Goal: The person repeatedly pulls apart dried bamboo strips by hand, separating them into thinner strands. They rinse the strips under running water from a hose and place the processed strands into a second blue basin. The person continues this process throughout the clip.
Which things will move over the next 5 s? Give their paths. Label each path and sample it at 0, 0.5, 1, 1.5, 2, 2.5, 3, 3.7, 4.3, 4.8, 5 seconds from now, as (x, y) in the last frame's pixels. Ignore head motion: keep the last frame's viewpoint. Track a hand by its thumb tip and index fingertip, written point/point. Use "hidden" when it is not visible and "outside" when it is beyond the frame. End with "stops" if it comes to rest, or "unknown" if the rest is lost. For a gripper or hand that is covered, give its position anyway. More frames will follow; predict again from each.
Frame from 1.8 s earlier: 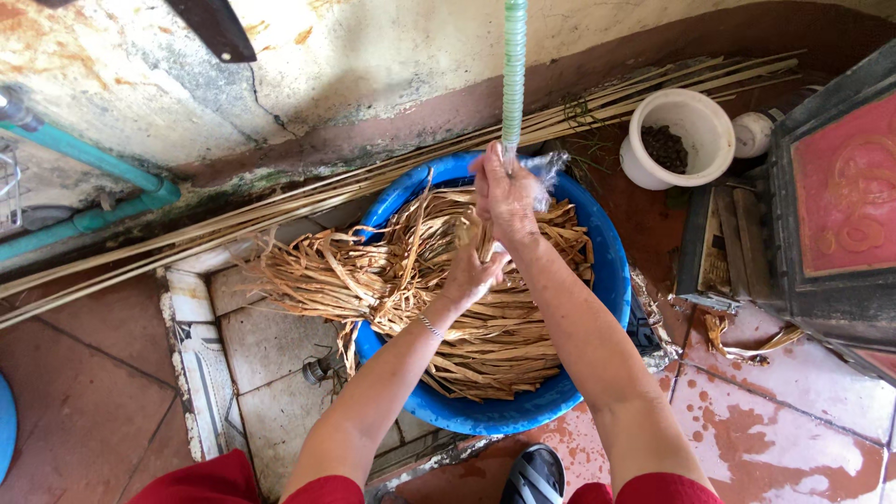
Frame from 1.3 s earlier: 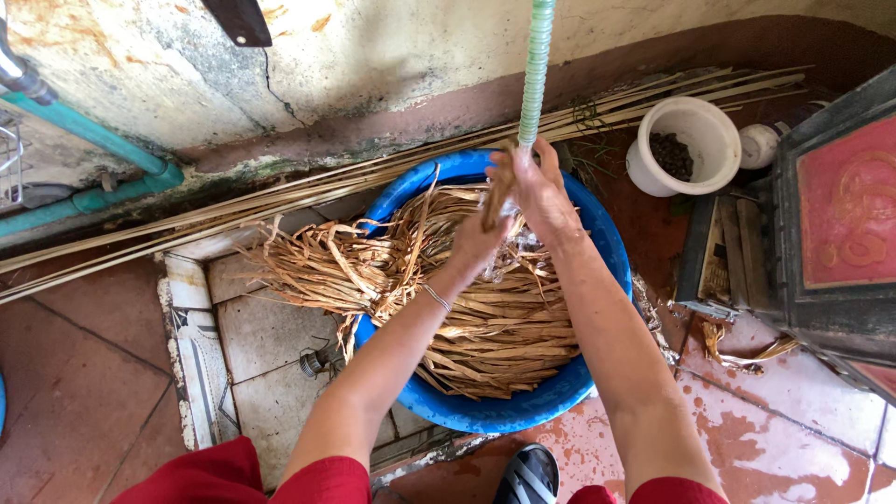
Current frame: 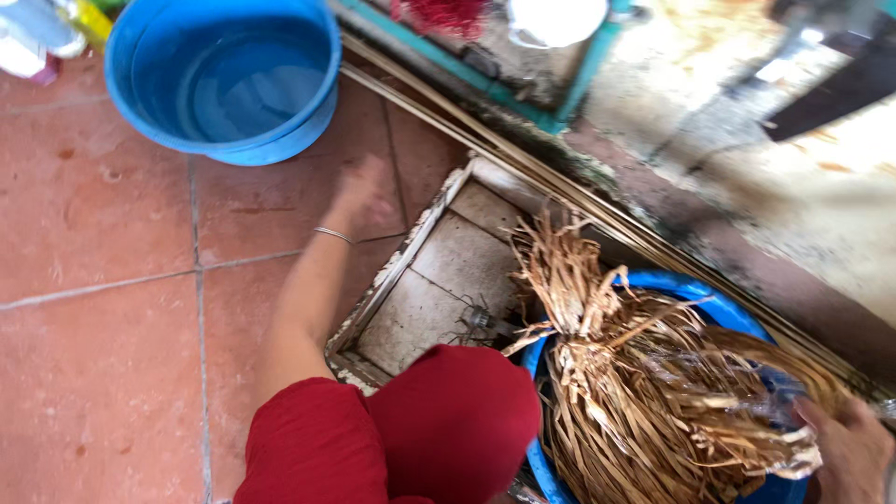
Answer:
light blue plastic basin: (224, 73) (211, 62) (223, 97) (340, 234) (402, 277) outside outside outside stops
bunch of dried strips: (798, 375) (801, 386) (805, 380) (768, 394) (639, 381) (600, 384) (573, 399) (619, 429) (689, 359) (662, 398) (674, 399)
left hand: (377, 158)/(381, 176) (235, 107)/(248, 123) (259, 193)/(256, 198) (292, 308)/(268, 318) (380, 265)/(354, 269) outside outside outside (780, 392)/(759, 382) (785, 392)/(762, 399) (788, 405)/(758, 413)
right hand: (797, 396)/(812, 396) (783, 387)/(794, 390) (789, 396)/(797, 391) (754, 421)/(776, 414) (667, 424)/(680, 418) (579, 446)/(588, 438) (582, 486)/(611, 471) (638, 488)/(667, 482) (658, 432)/(686, 415) (616, 439)/(663, 431) (674, 420)/(691, 417)

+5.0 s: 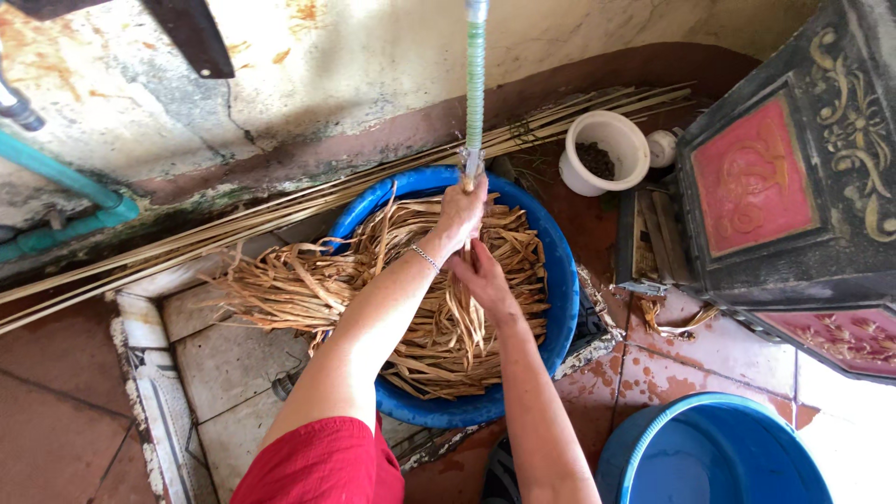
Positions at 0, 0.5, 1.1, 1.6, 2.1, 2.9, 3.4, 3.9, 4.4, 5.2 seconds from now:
bunch of dried strips: (468, 238) (456, 240) (447, 246) (476, 215) (520, 209) outside outside (728, 395) stops
bunch of dried strips: hidden hidden hidden hidden hidden hidden hidden hidden (469, 306) (464, 232)
left hand: (483, 176)/(481, 198) (466, 191)/(471, 198) (466, 217)/(467, 223) (458, 245)/(458, 236) (412, 267)/(410, 263) (647, 413)/(720, 381) (449, 320)/(447, 298) (424, 336)/(434, 306) (454, 305)/(447, 311) (451, 265)/(457, 265)
right hand: (449, 260)/(464, 242) (451, 230)/(453, 230) (468, 173)/(446, 191) (543, 137)/(516, 161) (661, 96)/(635, 114) outside outside outside (693, 424)/(691, 425) (475, 179)/(468, 176)

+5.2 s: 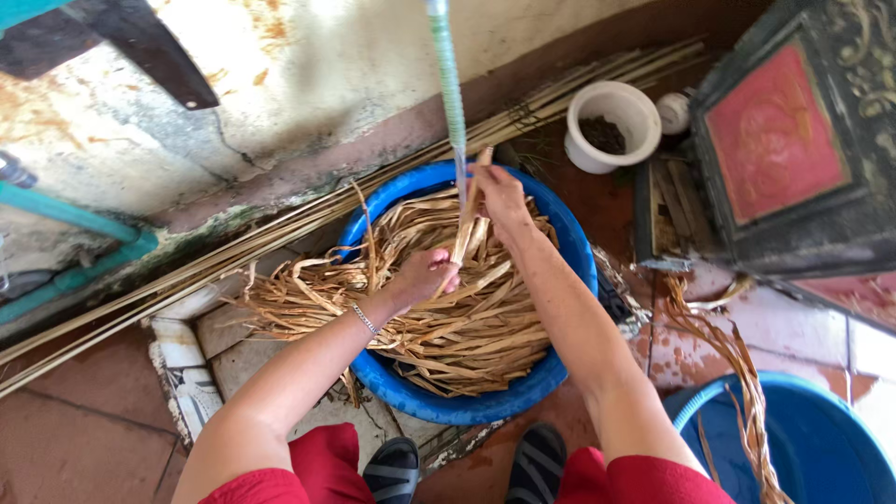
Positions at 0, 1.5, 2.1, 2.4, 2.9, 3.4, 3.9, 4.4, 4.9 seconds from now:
bunch of dried strips: (466, 224) (560, 238) (562, 274) (572, 300) (588, 299) (592, 356) (530, 301) (512, 275) (552, 293)
left hand: (456, 259)/(463, 258) (531, 278)/(520, 281) (480, 321)/(465, 334) (437, 360)/(431, 360) (429, 362)/(436, 355) (486, 305)/(490, 310) (470, 311)/(478, 304) (466, 232)/(469, 219) (471, 295)/(472, 280)
right hand: (472, 168)/(465, 166) (635, 159)/(626, 162) (682, 183)/(673, 179) (733, 197)/(727, 194) (652, 207)/(640, 215) (572, 271)/(573, 272) (504, 225)/(501, 229) (485, 193)/(481, 193) (520, 239)/(521, 238)

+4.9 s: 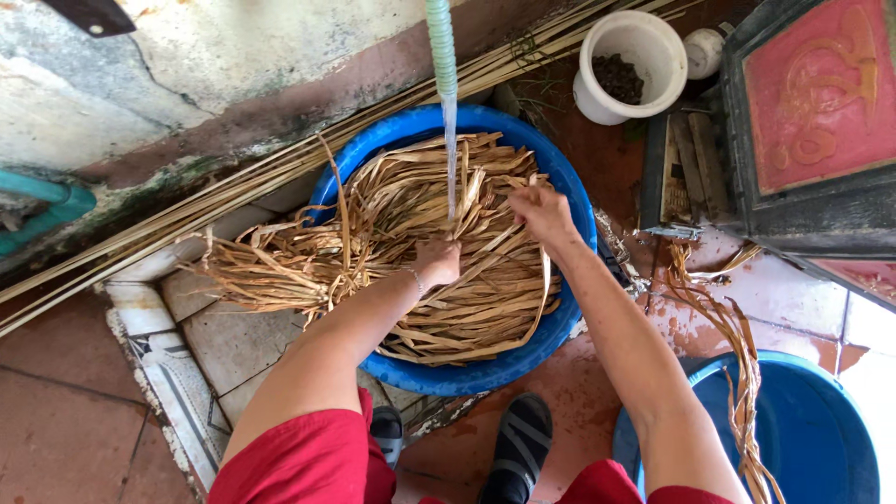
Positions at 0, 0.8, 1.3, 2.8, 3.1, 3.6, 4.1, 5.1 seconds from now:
bunch of dried strips: (543, 259) (473, 238) (462, 216) (533, 174) (574, 204) (595, 254) (593, 301) (576, 320)
left hand: (456, 257)/(458, 240) (446, 252)/(474, 247) (436, 195)/(436, 190) (508, 196)/(507, 213) (523, 247)/(511, 255) (499, 310)/(483, 309) (439, 354)/(431, 352) (454, 272)/(474, 249)
right hand: (511, 199)/(513, 197) (470, 167)/(457, 167) (452, 163)/(440, 155) (583, 82)/(576, 93) (665, 110)/(650, 113) (739, 162)/(721, 157) (816, 218)/(777, 206) (543, 237)/(532, 253)

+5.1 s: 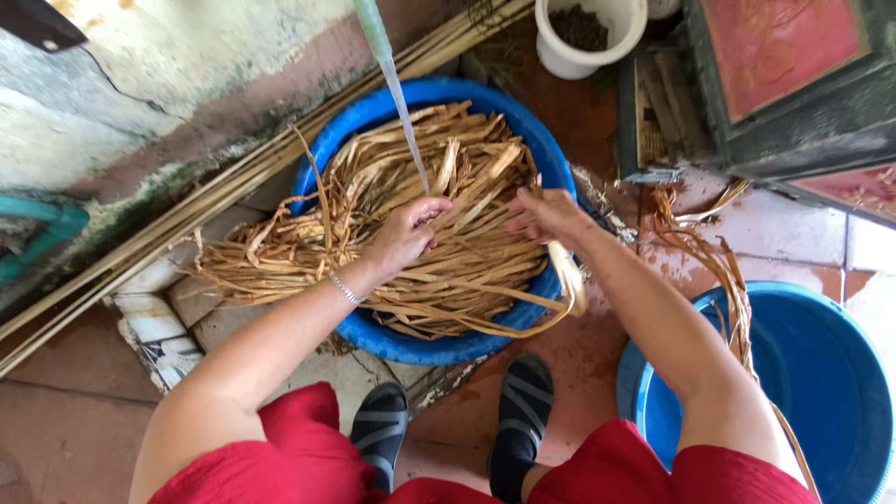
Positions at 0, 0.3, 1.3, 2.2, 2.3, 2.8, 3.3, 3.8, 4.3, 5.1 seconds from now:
bunch of dried strips: (564, 269) (534, 202) (428, 141) (430, 151) (433, 149) (479, 126) (553, 179) (572, 218) (586, 241) (579, 242)
left hand: (434, 233)/(451, 208) (435, 248)/(441, 216) (407, 105)/(423, 137) (420, 107)/(429, 127) (424, 113)/(434, 121) (459, 149)/(464, 179) (463, 242)/(454, 251) (446, 286)/(439, 288) (378, 308)/(373, 309) (462, 211)/(473, 200)
right hand: (521, 190)/(514, 209) (529, 123)/(524, 127) (401, 71)/(409, 88) (421, 70)/(410, 92) (434, 57)/(420, 74) (520, 28)/(505, 43) (686, 57)/(674, 59) (771, 94)/(746, 95) (800, 104)/(784, 121) (558, 160)/(550, 172)

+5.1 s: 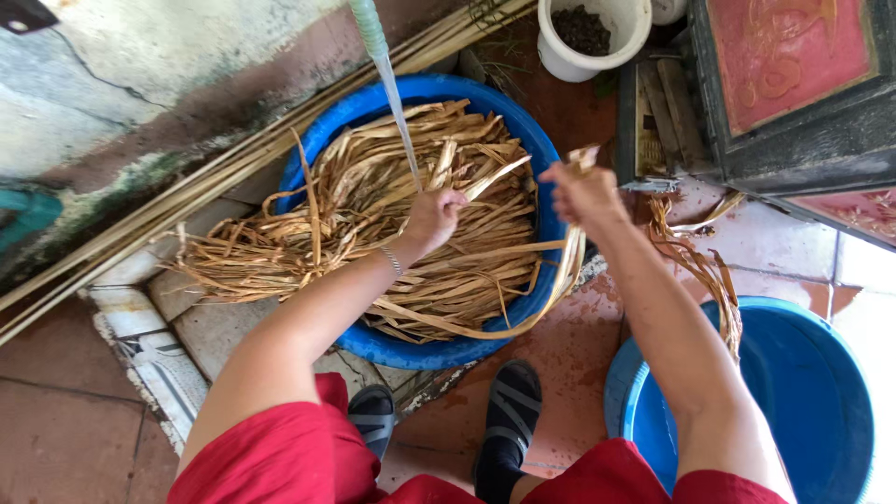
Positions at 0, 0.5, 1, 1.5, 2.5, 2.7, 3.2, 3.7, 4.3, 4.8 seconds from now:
bunch of dried strips: (571, 252) (451, 192) (432, 175) (435, 172) (500, 150) (532, 157) (585, 221) (626, 246) (563, 269) (442, 204)
left hand: (454, 215)/(465, 204) (405, 159)/(407, 152) (404, 125)/(414, 113) (411, 134)/(422, 126) (450, 190)/(445, 205) (457, 217)/(451, 221) (427, 284)/(415, 290) (385, 303)/(398, 298) (415, 223)/(426, 224) (406, 238)/(419, 230)
right hand: (553, 168)/(545, 179) (405, 107)/(399, 110) (396, 101)/(399, 95) (406, 85)/(403, 97) (562, 15)/(550, 50) (621, 19)/(606, 47) (796, 63)/(761, 88) (848, 97)/(804, 121) (527, 190)/(532, 193) (399, 121)/(398, 120)

